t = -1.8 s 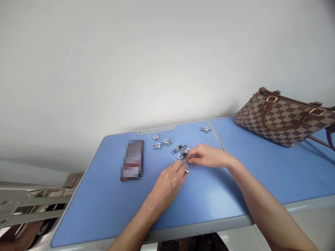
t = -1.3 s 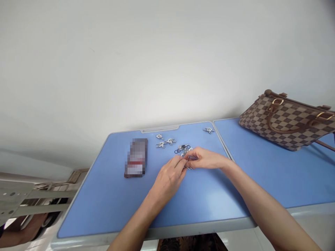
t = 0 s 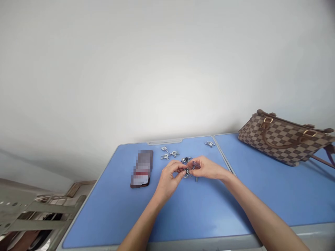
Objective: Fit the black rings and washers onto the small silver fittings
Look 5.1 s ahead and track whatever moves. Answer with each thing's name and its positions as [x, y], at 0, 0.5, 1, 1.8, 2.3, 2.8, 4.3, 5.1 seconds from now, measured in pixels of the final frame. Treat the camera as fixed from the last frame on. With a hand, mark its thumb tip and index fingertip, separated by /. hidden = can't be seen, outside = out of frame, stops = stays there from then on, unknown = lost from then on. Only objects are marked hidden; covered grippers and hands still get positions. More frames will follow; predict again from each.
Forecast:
left hand: [185, 172]/[188, 168] [182, 169]/[186, 168] [182, 169]/[185, 167] [184, 167]/[185, 165] [183, 167]/[186, 166] [182, 165]/[184, 165] [180, 164]/[183, 162] [178, 167]/[184, 163]
right hand: [191, 173]/[190, 175] [190, 170]/[185, 170] [191, 169]/[185, 168] [185, 168]/[183, 166] [183, 165]/[182, 167] [182, 168]/[181, 166] [183, 164]/[183, 165] [183, 166]/[184, 165]

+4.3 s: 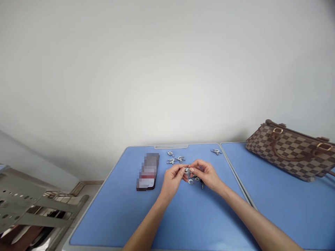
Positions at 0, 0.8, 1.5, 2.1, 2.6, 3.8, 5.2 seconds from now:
black-headed key: [202, 184] [202, 185] [202, 185] [202, 185] [201, 186] [201, 187] [197, 177]
left hand: [188, 168]/[190, 167] [185, 171]/[192, 168] [185, 175]/[193, 171] [188, 173]/[189, 166] [189, 172]/[190, 167] [189, 170]/[188, 186] [182, 167]/[182, 185]
right hand: [190, 168]/[190, 170] [191, 171]/[192, 170] [191, 175]/[192, 174] [191, 175]/[192, 176] [191, 178]/[193, 177] [190, 176]/[192, 180] [188, 174]/[194, 186]

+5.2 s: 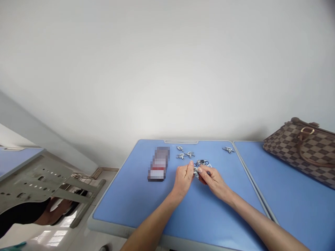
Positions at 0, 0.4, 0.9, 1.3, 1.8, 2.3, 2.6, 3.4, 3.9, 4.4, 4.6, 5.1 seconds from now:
bunch of small silver keys: [196, 172] [196, 176] [197, 177] [198, 179] [198, 182] [196, 172] [198, 178] [198, 190] [198, 186] stops
black-headed key: [207, 173] [209, 176] [210, 177] [210, 181] [212, 186] hidden hidden hidden hidden hidden hidden hidden
left hand: [192, 162]/[191, 179] [191, 166]/[191, 179] [191, 170]/[193, 180] [192, 175]/[195, 182] [192, 178]/[195, 184] [194, 162]/[190, 180] [198, 168]/[193, 184] [198, 179]/[191, 187] [193, 186]/[202, 184] [195, 185]/[199, 188] [196, 186]/[197, 188] [196, 186]/[196, 188]
right hand: [199, 169]/[204, 181] [200, 172]/[206, 183] [199, 174]/[206, 186] [200, 181]/[202, 184] [202, 183]/[201, 186] [198, 169]/[199, 176] [204, 181]/[201, 182] [206, 189]/[207, 193] [204, 190]/[210, 194] [205, 190]/[208, 194] stops

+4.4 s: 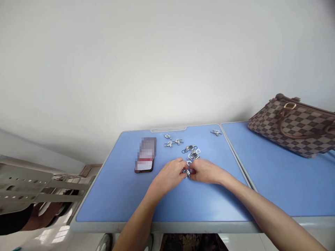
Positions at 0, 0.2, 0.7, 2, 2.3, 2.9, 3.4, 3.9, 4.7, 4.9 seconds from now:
right hand: [193, 176]/[196, 179] [194, 176]/[197, 178] [194, 177]/[198, 178] [196, 171]/[195, 174] [196, 171]/[196, 174] [196, 170]/[197, 174] [195, 170]/[196, 173] [194, 171]/[197, 174] [196, 173]/[195, 176] [199, 165]/[198, 168]

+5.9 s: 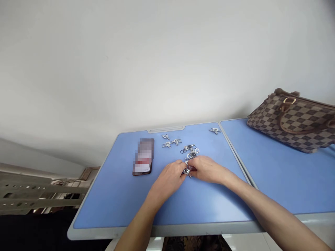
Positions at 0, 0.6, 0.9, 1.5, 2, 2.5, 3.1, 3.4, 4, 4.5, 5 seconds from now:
right hand: [193, 171]/[192, 174] [192, 172]/[194, 176] [193, 172]/[194, 176] [194, 175]/[196, 178] [198, 164]/[198, 167] [191, 159]/[187, 160] [192, 160]/[189, 161] [192, 160]/[190, 164] [185, 162]/[187, 167] [179, 161]/[180, 164] [188, 161]/[191, 165]

